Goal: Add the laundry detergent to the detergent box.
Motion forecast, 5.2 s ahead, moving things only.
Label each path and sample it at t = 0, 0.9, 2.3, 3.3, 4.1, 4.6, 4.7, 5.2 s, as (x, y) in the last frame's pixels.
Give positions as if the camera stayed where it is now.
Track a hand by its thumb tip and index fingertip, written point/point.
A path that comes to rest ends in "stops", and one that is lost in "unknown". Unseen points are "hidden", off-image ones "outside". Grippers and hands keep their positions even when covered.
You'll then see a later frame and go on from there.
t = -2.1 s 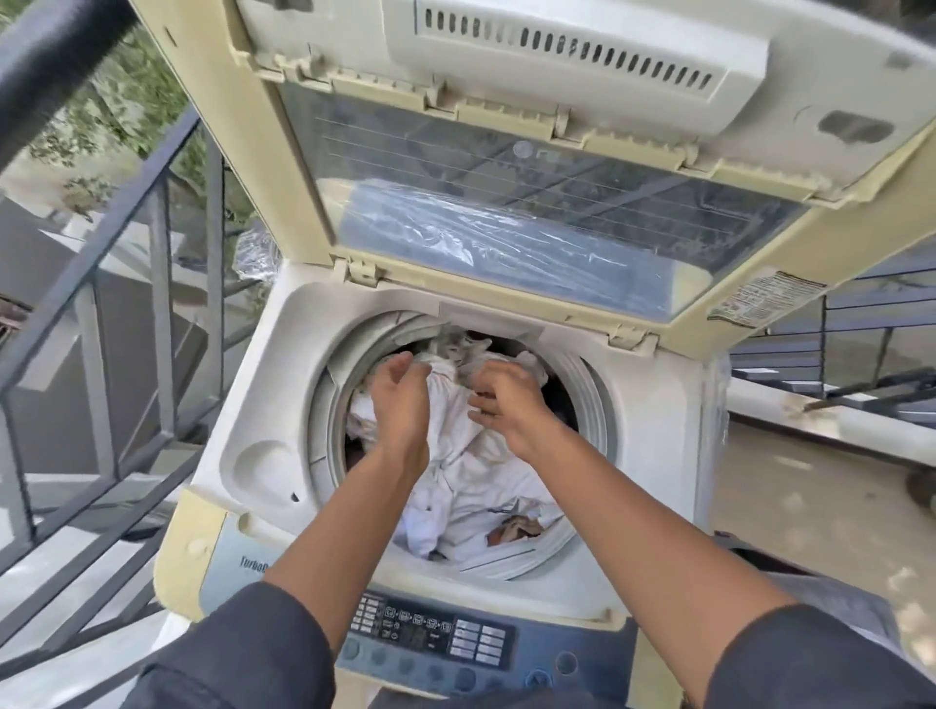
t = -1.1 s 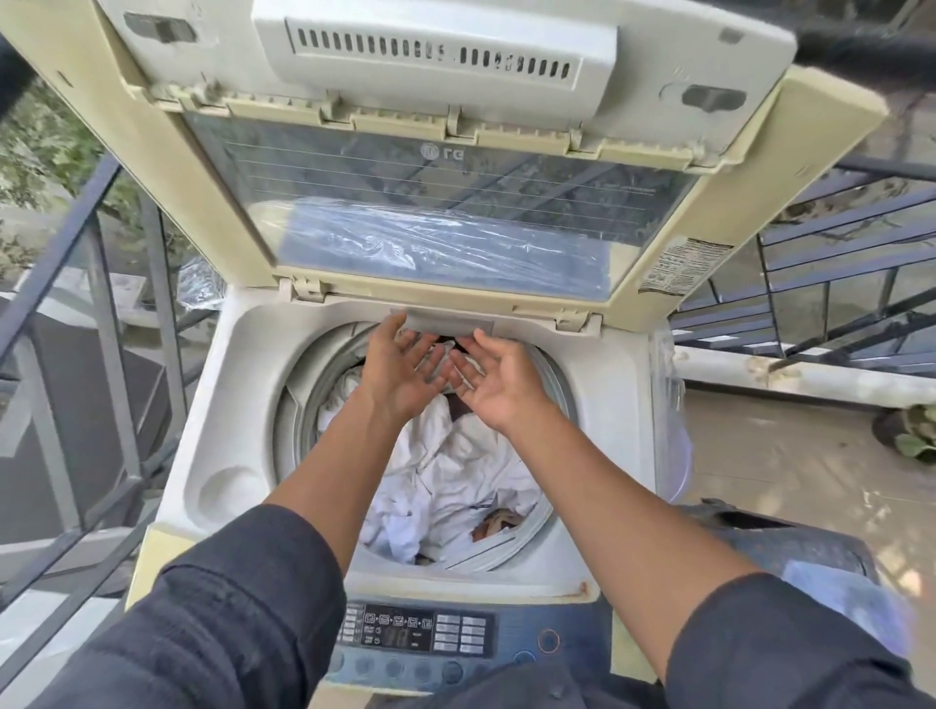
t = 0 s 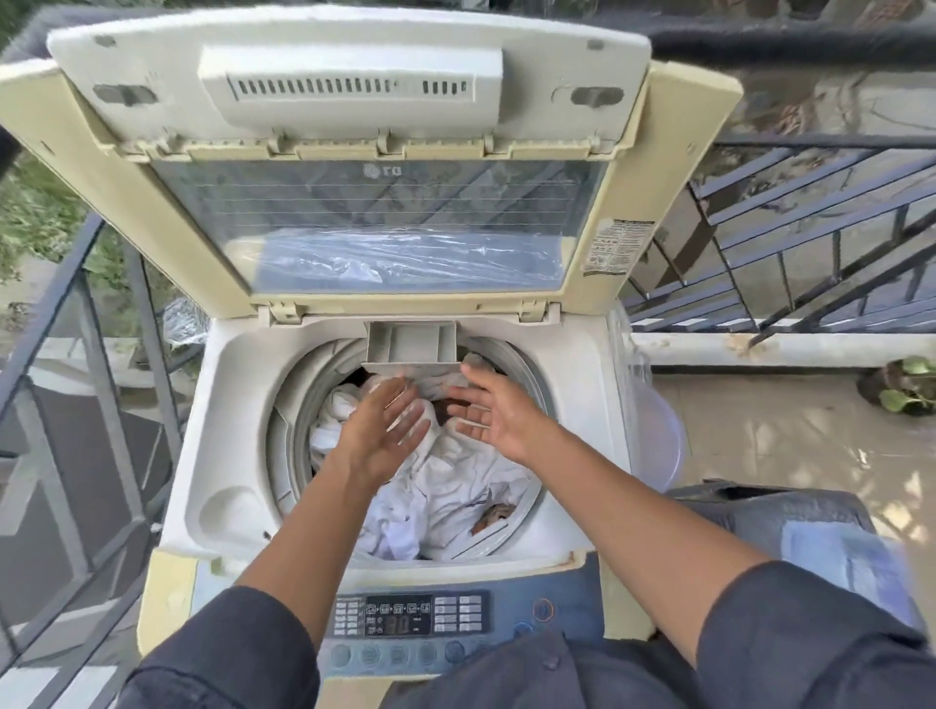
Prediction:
clear plastic detergent tub: (848, 570) (848, 570) (867, 572) (782, 437) (476, 472) (476, 463) (473, 460) (478, 470)
small green scoop: hidden outside (911, 582) outside (467, 553) (482, 488) (499, 489) (535, 471)
left hand: (406, 380)/(415, 385) (771, 400)/(780, 400) (916, 554)/(861, 528) (789, 413)/(719, 387) (447, 501)/(393, 421) (460, 489)/(399, 427) (465, 484)/(398, 426) (473, 475)/(395, 433)
right hand: (459, 370)/(453, 379) (857, 423)/(847, 419) (922, 620)/(905, 610) (922, 463)/(926, 481) (483, 507)/(491, 539) (508, 477)/(481, 448) (521, 466)/(503, 452) (558, 440)/(538, 439)

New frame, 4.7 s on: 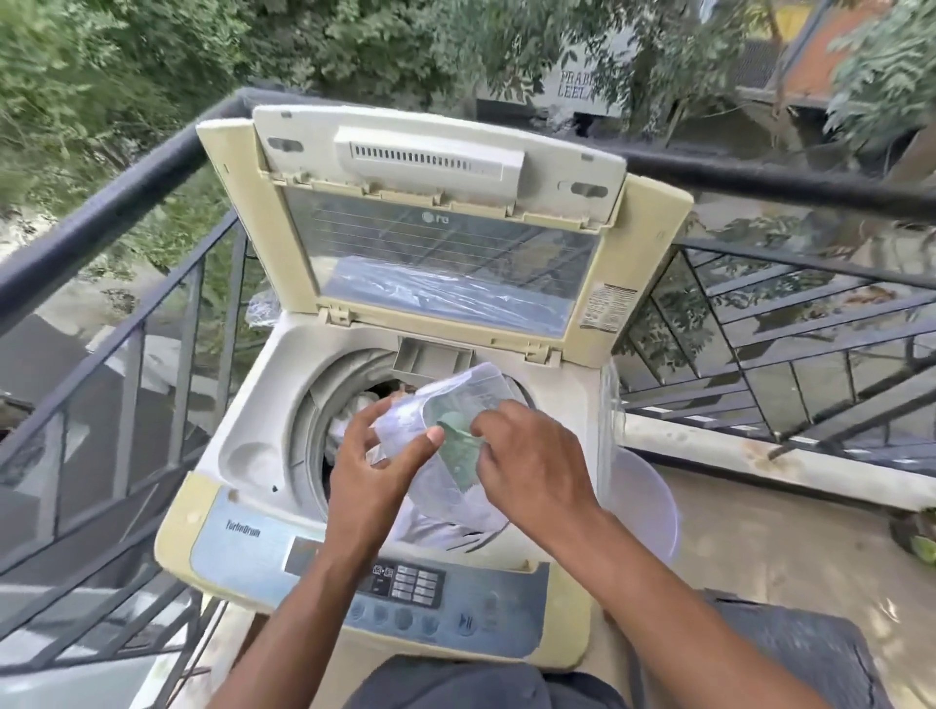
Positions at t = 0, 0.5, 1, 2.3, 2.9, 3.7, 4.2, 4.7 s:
clear plastic detergent tub: (453, 436) (471, 451) (409, 438) (321, 405) (336, 396) (333, 393) (340, 398) (332, 391)
small green scoop: (459, 428) (491, 430) (420, 428) (360, 405) (395, 334) (386, 328) (418, 332) (390, 324)
left hand: (439, 432)/(402, 394) (446, 427)/(398, 401) (402, 419)/(368, 394) (315, 383)/(309, 388) (328, 374)/(313, 387) (325, 378)/(307, 387) (332, 379)/(311, 387) (326, 371)/(308, 378)
right hand: (489, 447)/(478, 435) (526, 441)/(509, 435) (470, 441)/(447, 446) (421, 423)/(423, 419) (446, 360)/(450, 357) (428, 352)/(427, 342) (461, 363)/(455, 357) (452, 357)/(446, 346)

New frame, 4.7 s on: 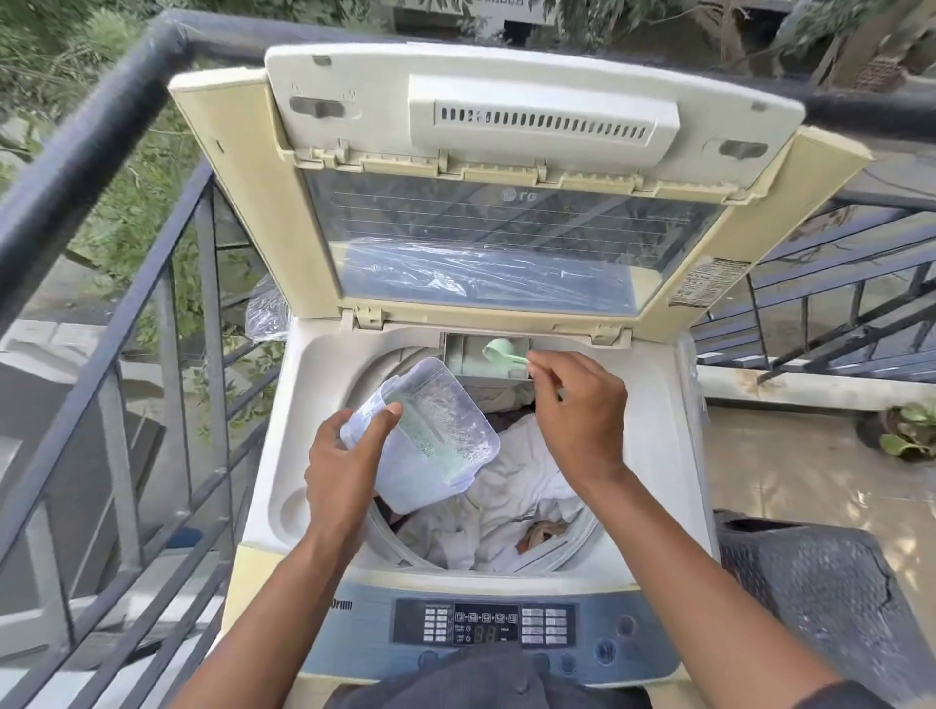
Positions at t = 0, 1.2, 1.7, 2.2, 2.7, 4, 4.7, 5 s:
small green scoop: (506, 354) (437, 451) (442, 460) (446, 466) (483, 385) (518, 348) (501, 347) (457, 437)
left hand: (395, 404)/(352, 403) (400, 407)/(368, 396) (411, 419)/(366, 393) (416, 416)/(366, 391) (389, 405)/(349, 407) (387, 413)/(348, 409) (384, 410)/(348, 407) (380, 421)/(365, 423)
right hand: (543, 365)/(534, 353) (491, 471)/(470, 473) (459, 460)/(452, 454) (458, 461)/(459, 457) (523, 396)/(523, 390) (542, 364)/(533, 354) (535, 360)/(525, 348) (490, 421)/(484, 412)

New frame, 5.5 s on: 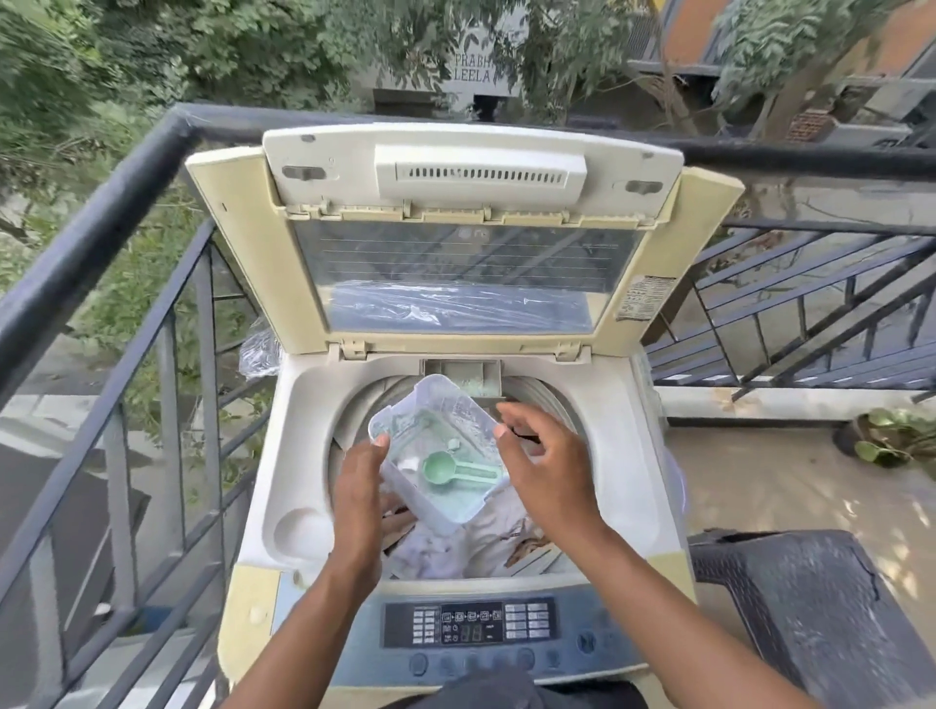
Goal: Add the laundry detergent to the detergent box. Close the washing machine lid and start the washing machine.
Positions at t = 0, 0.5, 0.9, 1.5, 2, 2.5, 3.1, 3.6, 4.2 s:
clear plastic detergent tub: (443, 455) (580, 442) (771, 460) (859, 576) (822, 612) (850, 600) (852, 611) stops
small green scoop: (455, 469) (599, 466) (798, 488) (885, 595) (841, 619) (875, 609) (862, 614) (862, 614) hidden
left hand: (384, 438)/(393, 434) (585, 417)/(554, 393) (831, 422)/(787, 398) (895, 546)/(897, 531) (864, 564)/(850, 574) (846, 549)/(845, 562) (677, 431)/(691, 433) (451, 417)/(461, 417) (445, 410)/(451, 404)
right hand: (500, 426)/(495, 408) (686, 443)/(653, 438) (905, 476)/(870, 502) outside (911, 642)/(910, 643) outside/(934, 585) (743, 429)/(738, 432) (530, 411)/(523, 408) (479, 411)/(479, 411)

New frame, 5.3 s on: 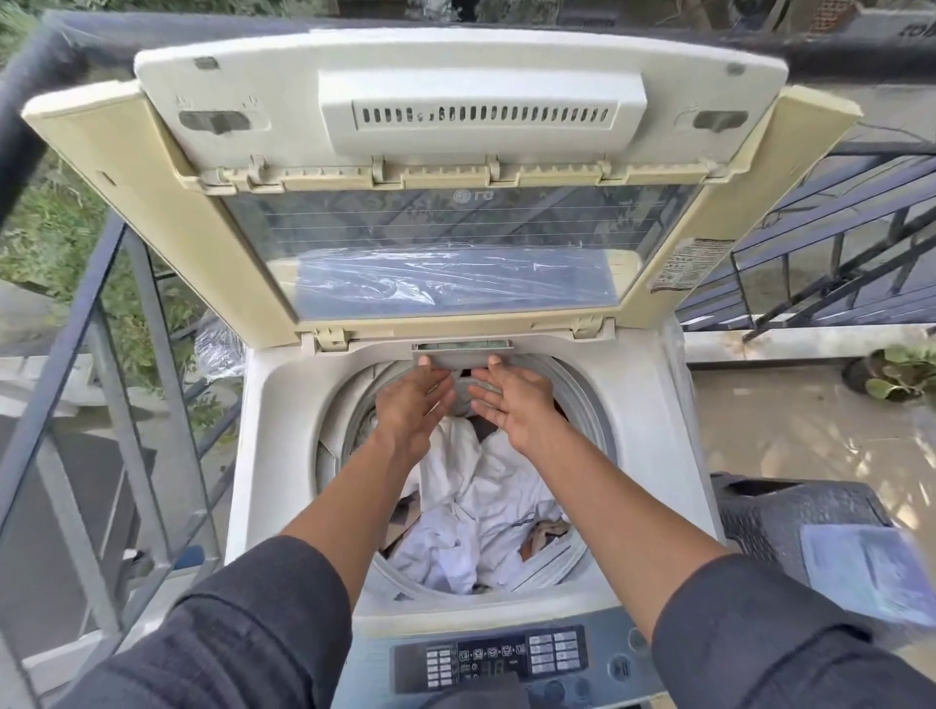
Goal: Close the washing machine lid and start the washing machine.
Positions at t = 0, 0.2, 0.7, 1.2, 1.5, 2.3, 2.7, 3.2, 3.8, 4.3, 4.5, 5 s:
folding washing machine lid: (465, 197) (465, 197) (465, 197) (465, 197) (458, 197) (473, 284) (473, 396) (480, 483) (472, 514) stops
left hand: (427, 360)/(442, 368) (428, 354)/(443, 366) (425, 374)/(442, 386) (420, 266)/(429, 260) (450, 9)/outside (460, 267)/(429, 254) (469, 533)/(454, 481) (457, 637)/(462, 599) (448, 667)/(467, 612) (535, 680)/(547, 643) (563, 671)/(589, 647) (585, 684)/(610, 669)
right hand: (487, 361)/(483, 372) (484, 350)/(485, 361) (490, 358)/(490, 370) (491, 264)/(493, 239) (484, 52)/outside (528, 262)/(550, 239) (531, 517)/(515, 458) (522, 638)/(486, 602) (554, 647)/(504, 612) (597, 704)/(572, 666) outside/(625, 667) outside/(671, 657)

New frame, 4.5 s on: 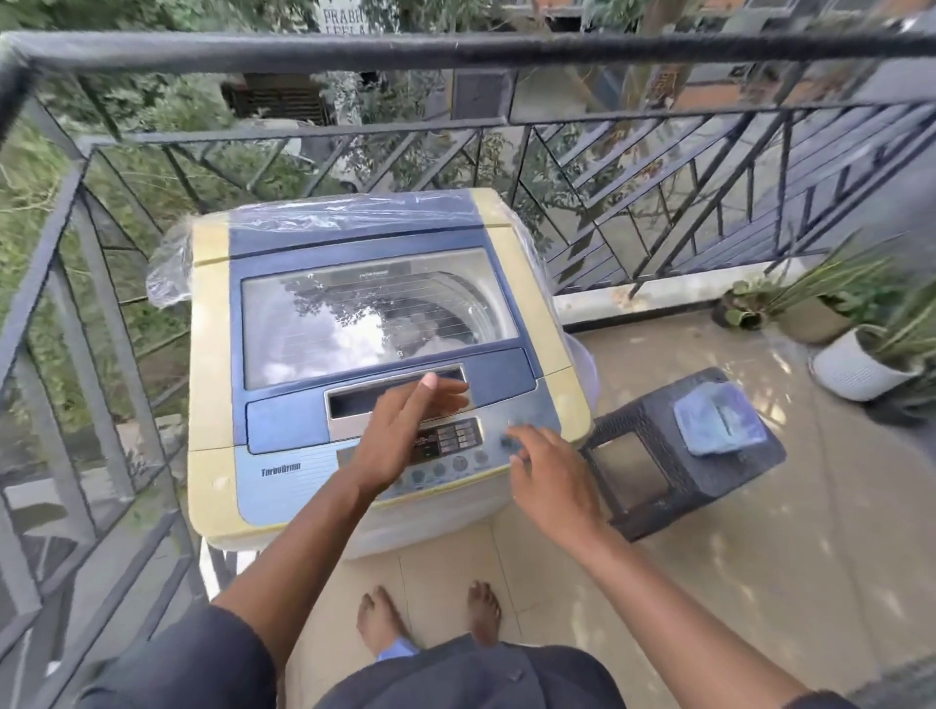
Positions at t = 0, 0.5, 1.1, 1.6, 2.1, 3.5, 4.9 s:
left hand: (436, 373)/(466, 392) (446, 369)/(484, 408) (411, 378)/(459, 418) (413, 373)/(460, 417) (408, 375)/(459, 417) (381, 384)/(432, 418) (371, 372)/(425, 415)
right hand: (522, 461)/(506, 432) (531, 483)/(531, 410) (529, 499)/(526, 417) (532, 497)/(522, 414) (530, 506)/(526, 418) (438, 537)/(399, 471) (463, 524)/(432, 456)

